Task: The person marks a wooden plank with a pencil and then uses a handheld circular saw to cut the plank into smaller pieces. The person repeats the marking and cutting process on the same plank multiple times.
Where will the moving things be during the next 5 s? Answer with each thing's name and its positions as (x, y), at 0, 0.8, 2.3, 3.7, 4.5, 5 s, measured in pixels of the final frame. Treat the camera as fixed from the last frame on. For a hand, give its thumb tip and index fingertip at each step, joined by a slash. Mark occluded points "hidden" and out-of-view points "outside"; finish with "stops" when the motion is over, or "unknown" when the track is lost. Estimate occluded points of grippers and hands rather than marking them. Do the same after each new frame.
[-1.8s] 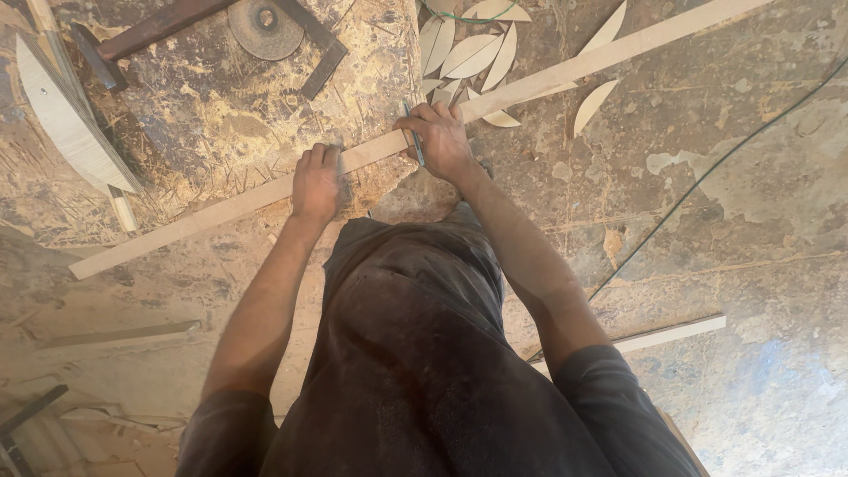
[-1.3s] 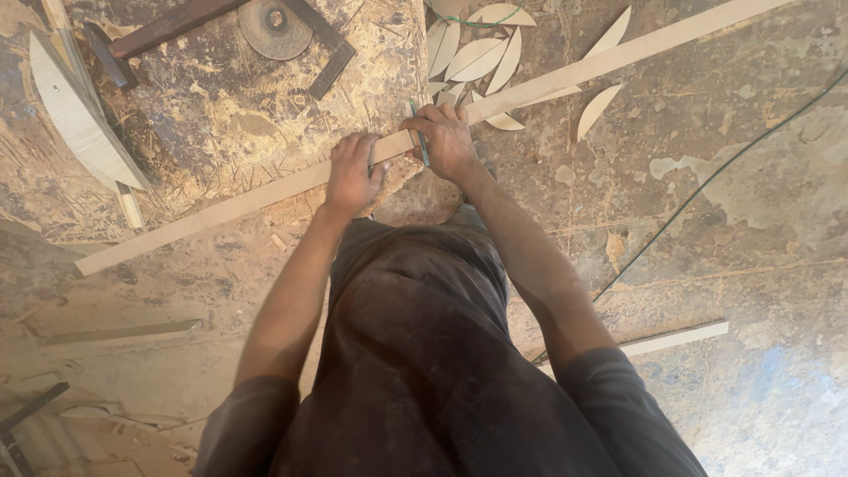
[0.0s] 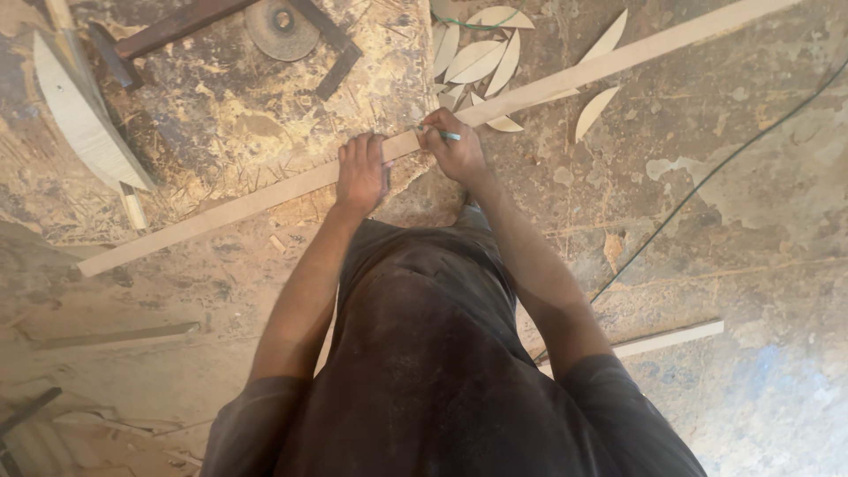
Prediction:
long wooden plank: (444, 129) (462, 119) (350, 125) (293, 149) (329, 140) (319, 176)
short wooden template strip: (298, 184) (297, 184) (321, 136) (296, 148) (311, 143) (228, 83)
teal pencil: (443, 133) (442, 138) (412, 97) (178, 162) (218, 79) (773, 403)
left hand: (390, 162)/(383, 132) (390, 160)/(383, 130) (298, 152)/(287, 136) (304, 144)/(293, 130) (293, 153)/(282, 131) (223, 103)/(192, 78)
right hand: (428, 127)/(424, 123) (424, 135)/(424, 128) (411, 116)/(393, 92) (181, 176)/(191, 169) (211, 101)/(212, 96) (705, 377)/(731, 290)

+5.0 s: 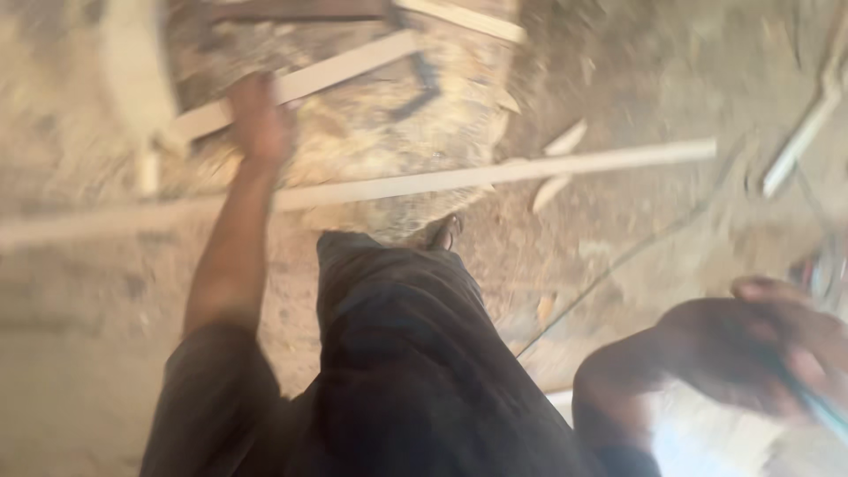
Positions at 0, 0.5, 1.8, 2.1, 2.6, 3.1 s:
long wooden plank: (358, 191) (425, 187) (383, 161) (427, 163) (420, 172) (407, 169)
red handheld circular saw: hidden hidden outside outside (818, 82) (714, 233)
left hand: (287, 100)/(271, 69) (411, 203)/(411, 169) (461, 154)/(429, 119) (461, 156)/(431, 118) (445, 172)/(420, 137) (385, 170)/(367, 160)

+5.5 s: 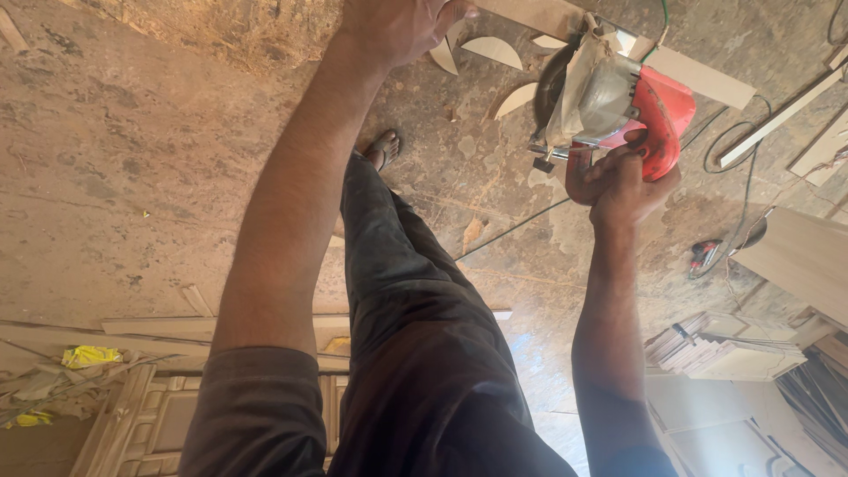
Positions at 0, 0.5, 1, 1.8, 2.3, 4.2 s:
red handheld circular saw: (610, 106) (608, 102) (605, 98) (608, 82) (662, 40) (596, 80)
right hand: (626, 152)/(631, 133) (627, 149)/(632, 133) (621, 149)/(627, 131) (629, 130)/(634, 114) (695, 79)/(698, 64) (604, 136)/(607, 119)

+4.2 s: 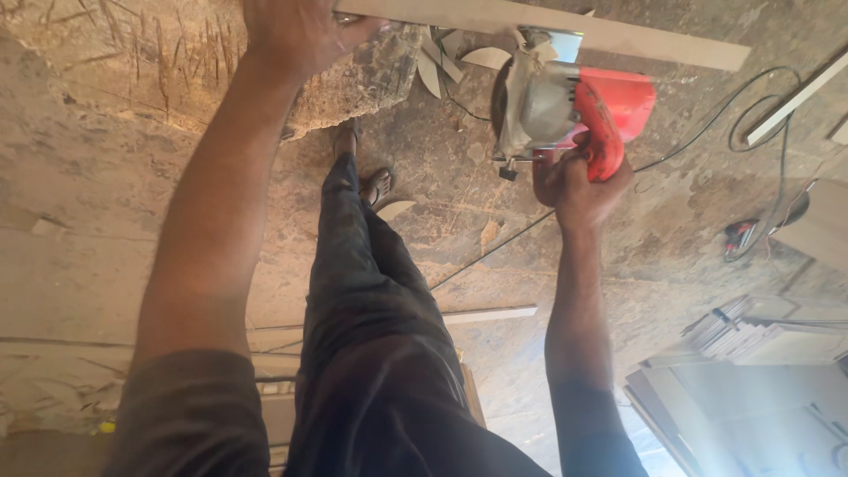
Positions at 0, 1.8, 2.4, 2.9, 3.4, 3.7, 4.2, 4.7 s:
red handheld circular saw: (567, 106) (575, 79) (573, 78) (573, 66) (594, 17) (642, 12) (620, 186) (615, 235)
right hand: (579, 154)/(581, 139) (601, 126)/(606, 108) (596, 126)/(599, 109) (598, 114)/(602, 100) (626, 54)/(630, 30) (679, 57)/(683, 31) (644, 216)/(648, 195) (633, 254)/(636, 245)

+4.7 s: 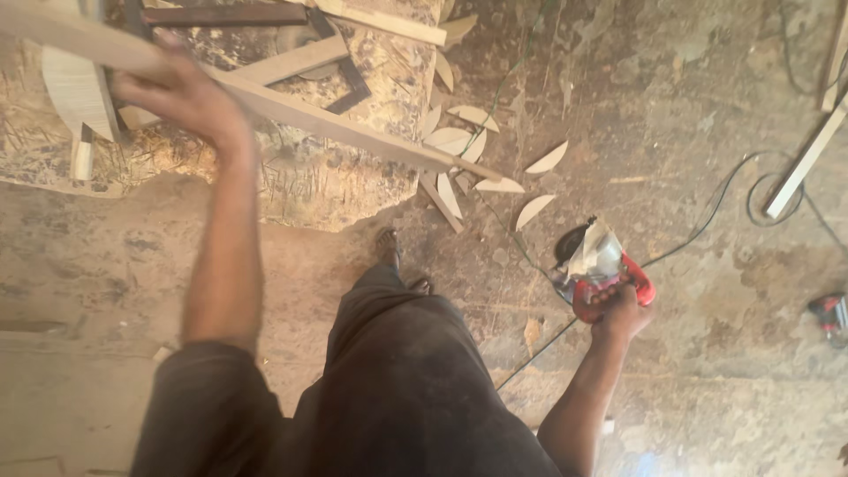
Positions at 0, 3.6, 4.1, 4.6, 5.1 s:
long wooden plank: (232, 90) hidden hidden (422, 138) (401, 137)
red handheld circular saw: (599, 269) (482, 168) (482, 166) (483, 164) (480, 152)
right hand: (619, 282)/(619, 274) (519, 197)/(519, 183) (521, 195)/(521, 182) (519, 193)/(519, 180) (518, 179)/(517, 170)

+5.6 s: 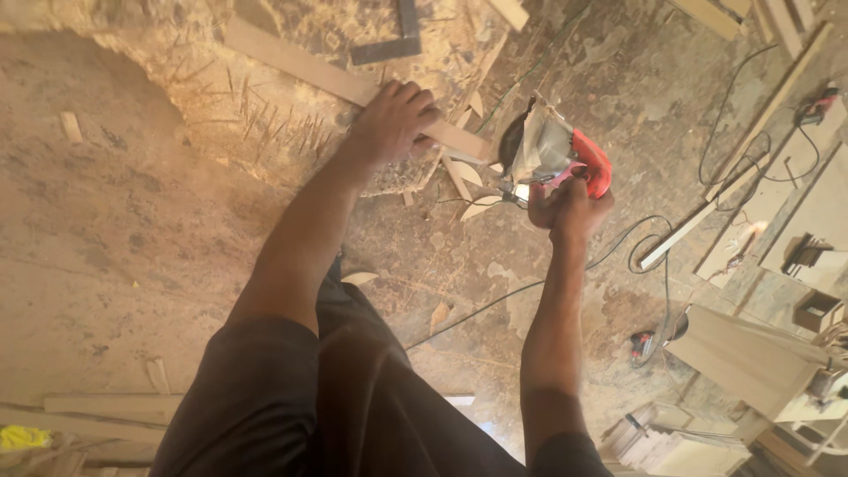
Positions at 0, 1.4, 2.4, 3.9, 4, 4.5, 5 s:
long wooden plank: (360, 90) (329, 90) (332, 88) hidden hidden hidden hidden
short wooden template strip: hidden outside outside (240, 29) (246, 23) outside (266, 115)
red handheld circular saw: (550, 151) outside outside stops
left hand: (433, 146)/(434, 111) (370, 115)/(393, 78) (385, 122)/(404, 103) (312, 27)/outside (315, 18)/outside (325, 3)/outside (295, 142)/(296, 97)
right hand: (575, 182)/(574, 169) outside (421, 145)/(450, 104) outside outside outside (508, 162)/(527, 141)

